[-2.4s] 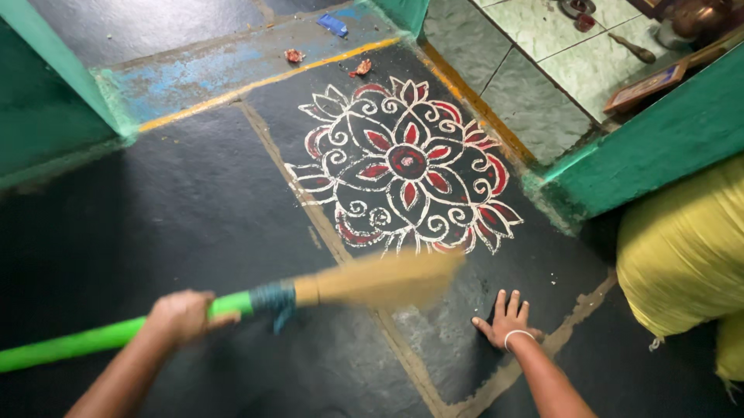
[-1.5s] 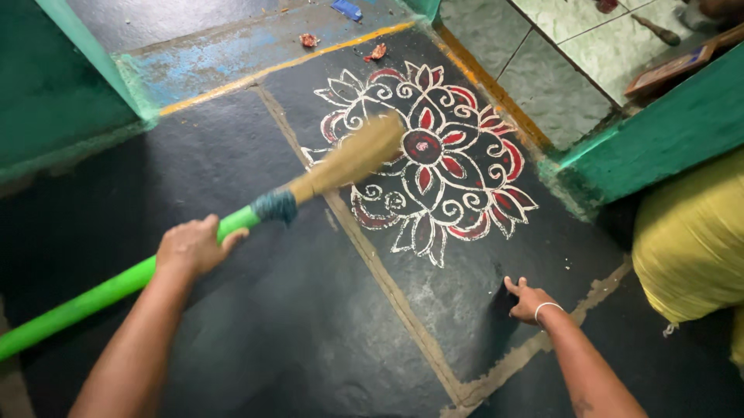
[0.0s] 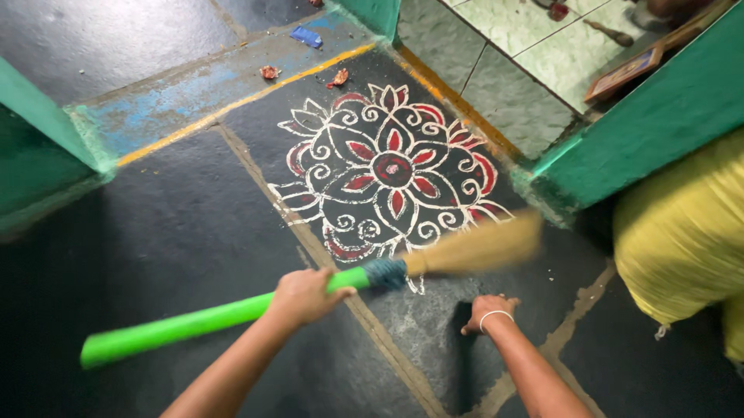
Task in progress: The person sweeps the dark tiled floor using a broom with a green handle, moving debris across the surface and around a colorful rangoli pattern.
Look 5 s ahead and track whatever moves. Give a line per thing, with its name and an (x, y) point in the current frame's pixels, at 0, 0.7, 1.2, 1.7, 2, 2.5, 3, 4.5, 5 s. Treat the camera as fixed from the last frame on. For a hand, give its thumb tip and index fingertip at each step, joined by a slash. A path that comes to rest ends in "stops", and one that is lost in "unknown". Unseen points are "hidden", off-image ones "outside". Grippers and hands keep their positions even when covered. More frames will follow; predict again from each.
grass broom with green handle: (343, 281) (364, 271) (330, 216) (289, 227) (349, 268) (358, 248) (372, 253) (331, 128) (360, 131)
blue wrapper: (307, 37) (307, 37) (307, 37) (307, 37) (307, 37) (307, 37) (307, 37) outside outside
left hand: (351, 289)/(328, 272) (376, 278)/(351, 260) (342, 227)/(315, 233) (314, 233)/(285, 234) (368, 268)/(345, 255) (197, 330)/(190, 305) (216, 292)/(188, 239) (215, 296)/(173, 241) (213, 297)/(171, 241)
right hand: (465, 333)/(480, 308) (460, 333)/(477, 307) (461, 337)/(478, 313) (436, 334)/(452, 323) (389, 276)/(383, 287) (356, 225)/(367, 233) (372, 230)/(382, 242) (323, 138)/(328, 128) (356, 141)/(362, 137)

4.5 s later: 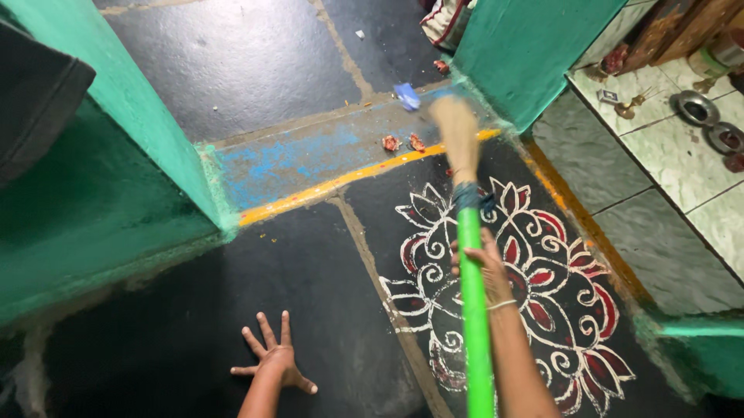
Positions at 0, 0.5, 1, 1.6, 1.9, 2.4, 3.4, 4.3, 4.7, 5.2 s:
grass broom with green handle: (470, 238) (489, 232) (484, 215) (488, 207) (459, 223) (426, 240) (398, 252) (464, 220) (487, 227) (448, 288)
blue wrapper: (407, 96) (324, 82) (324, 82) (324, 82) (324, 82) (324, 82) (350, 93) (286, 96) stops
round wilted red flower: (391, 144) (391, 144) (391, 144) (391, 144) (391, 144) (369, 136) (293, 123) (277, 126) stops
elongated wilted red flower: (416, 143) (416, 143) (416, 143) (416, 143) (397, 137) (360, 127) (307, 116) (300, 118) stops
right hand: (461, 250)/(464, 235) (483, 244)/(488, 238) (479, 227)/(485, 209) (474, 212)/(478, 198) (452, 236)/(459, 215) (418, 257)/(425, 243) (383, 267)/(398, 252) (454, 227)/(468, 198) (470, 236)/(489, 206) (429, 304)/(455, 269)

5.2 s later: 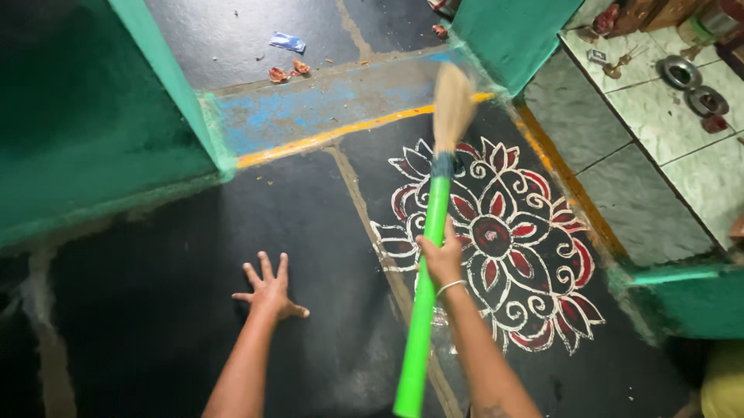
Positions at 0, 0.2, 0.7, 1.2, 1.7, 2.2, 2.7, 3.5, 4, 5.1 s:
grass broom with green handle: (435, 226) (414, 250) (336, 242) (275, 321) (260, 327) (259, 236) (258, 319) (306, 225) (526, 177) (544, 142)
left hand: (309, 313)/(286, 256) (347, 271)/(337, 257) (339, 268)/(322, 237) (283, 332)/(253, 324) (271, 338)/(241, 327) (278, 243)/(248, 252) (270, 331)/(245, 318) (316, 216)/(311, 235) (318, 276)/(279, 251) (299, 324)/(259, 278)
right hand: (417, 239)/(443, 211) (397, 259)/(420, 229) (503, 226)/(502, 190) (517, 220)/(510, 204) (516, 214)/(507, 201) (496, 201)/(485, 191) (515, 182)/(504, 176) (425, 256)/(415, 245) (521, 202)/(536, 155) (558, 173)/(573, 153)

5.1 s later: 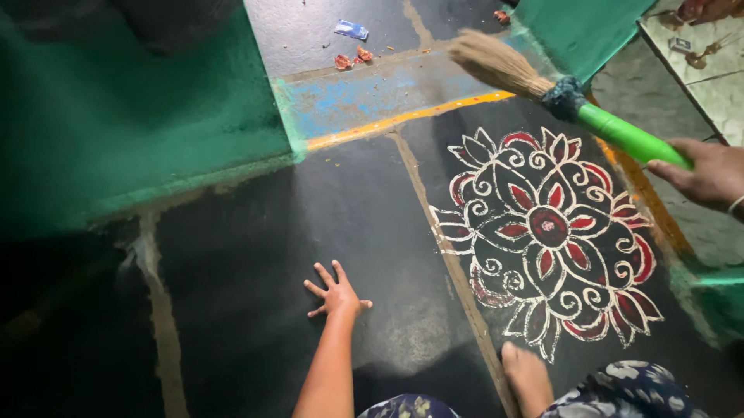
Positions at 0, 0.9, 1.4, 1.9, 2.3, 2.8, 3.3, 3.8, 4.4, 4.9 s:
grass broom with green handle: (628, 139) (495, 159) (500, 140) (534, 99) (480, 182) (336, 261) (412, 213) (476, 156) (440, 138) (493, 116)
elongated wilted red flower: (364, 56) (364, 56) (364, 56) (364, 56) (364, 56) (364, 56) (364, 56) (364, 56) (392, 37) (417, 20)
left hand: (371, 305)/(333, 261) (377, 304)/(336, 259) (373, 314)/(335, 272) (304, 214)/(281, 198) (253, 129)/(236, 110) (282, 179)/(280, 158) (300, 168)/(297, 149) (302, 171)/(299, 161) (300, 172)/(302, 165) (297, 173)/(300, 171)
right hand: (644, 170)/(659, 151) (511, 170)/(514, 154) (506, 150)/(512, 142) (555, 115)/(559, 95) (518, 189)/(514, 158) (365, 280)/(356, 254) (418, 226)/(422, 209) (468, 163)/(485, 161) (426, 142)/(446, 148) (474, 121)/(496, 128)

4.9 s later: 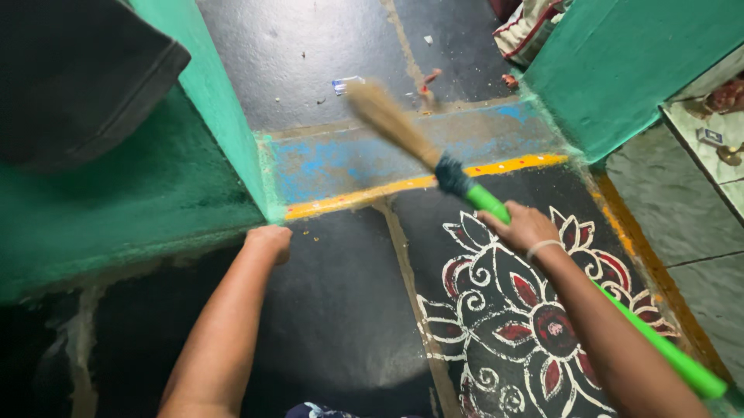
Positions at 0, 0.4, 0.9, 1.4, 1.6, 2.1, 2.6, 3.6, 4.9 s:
grass broom with green handle: (502, 214) (537, 201) (577, 187) (645, 183) (617, 225) (521, 237) (481, 227) (606, 281) (611, 232)
elongated wilted red flower: (429, 84) (500, 53) stops
left hand: (277, 252)/(282, 247) (276, 255)/(281, 248) (275, 257)/(279, 248) (354, 280)/(353, 265) (380, 317)/(370, 259) (385, 338)/(371, 264) (382, 335)/(369, 260) (326, 229)/(313, 221) (419, 306)/(400, 274)
right hand: (480, 220)/(505, 225) (508, 204)/(541, 205) (565, 209)/(590, 191) (624, 199)/(659, 195) (612, 227)/(632, 222) (508, 237)/(521, 226) (462, 231)/(482, 229) (631, 295)/(642, 270) (590, 236)/(611, 234)

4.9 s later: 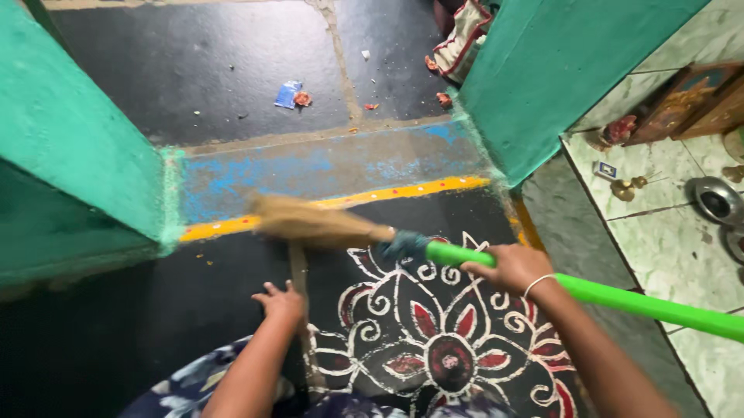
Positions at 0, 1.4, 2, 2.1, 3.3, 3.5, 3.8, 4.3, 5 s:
grass broom with green handle: (488, 262) (305, 232) (332, 219) (334, 210) (313, 128) (316, 133) (319, 121) (336, 120) (342, 114)
elongated wilted red flower: (431, 64) (431, 64) (431, 64) (431, 64) (431, 64) (431, 64) (431, 64) outside hidden
dark red wilted flower: (444, 100) (444, 100) (444, 100) (444, 100) outside outside outside outside outside
left hand: (306, 326)/(296, 291) (316, 238)/(301, 226) (345, 225)/(348, 209) (345, 215)/(347, 198) (342, 125)/(334, 111) (345, 133)/(341, 116) (345, 117)/(335, 108) (354, 116)/(346, 103) (356, 107)/(344, 100)
right hand: (464, 266)/(491, 264) (451, 298)/(481, 294) (416, 312)/(475, 299) (415, 311)/(474, 297) (403, 270)/(470, 270) stops

